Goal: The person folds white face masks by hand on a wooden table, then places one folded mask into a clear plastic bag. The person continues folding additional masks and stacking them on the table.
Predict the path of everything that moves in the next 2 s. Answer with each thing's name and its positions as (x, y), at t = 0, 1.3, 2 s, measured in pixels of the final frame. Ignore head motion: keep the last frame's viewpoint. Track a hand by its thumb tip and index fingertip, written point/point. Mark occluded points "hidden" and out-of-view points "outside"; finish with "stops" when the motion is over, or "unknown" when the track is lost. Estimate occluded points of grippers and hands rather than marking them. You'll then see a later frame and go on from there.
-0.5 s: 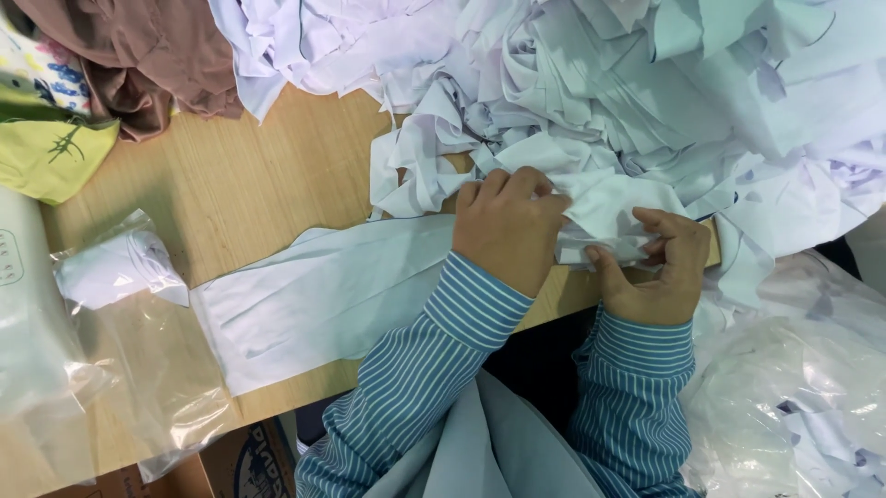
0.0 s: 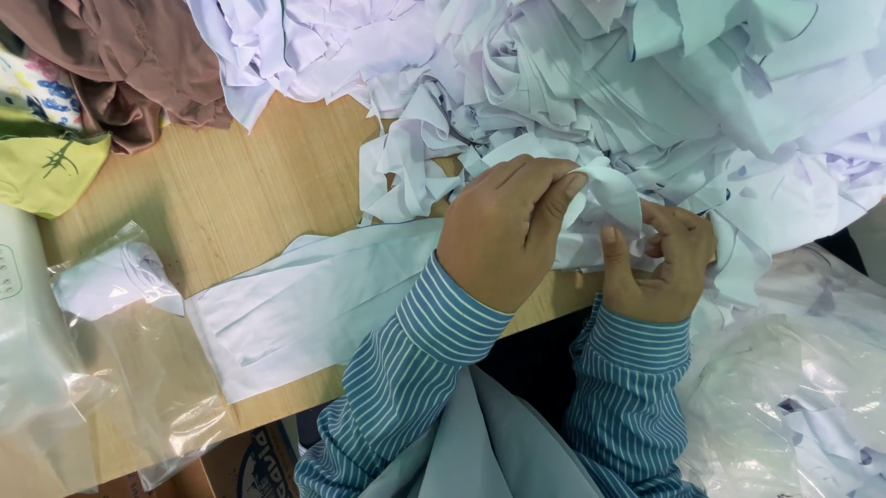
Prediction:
white fabric mask piece: (609, 198) (564, 229) (294, 288)
left hand: (574, 174)/(581, 173) (454, 247)/(457, 253) (234, 303)/(216, 298)
right hand: (609, 217)/(638, 204) (675, 194)/(683, 214) (371, 260)/(349, 253)

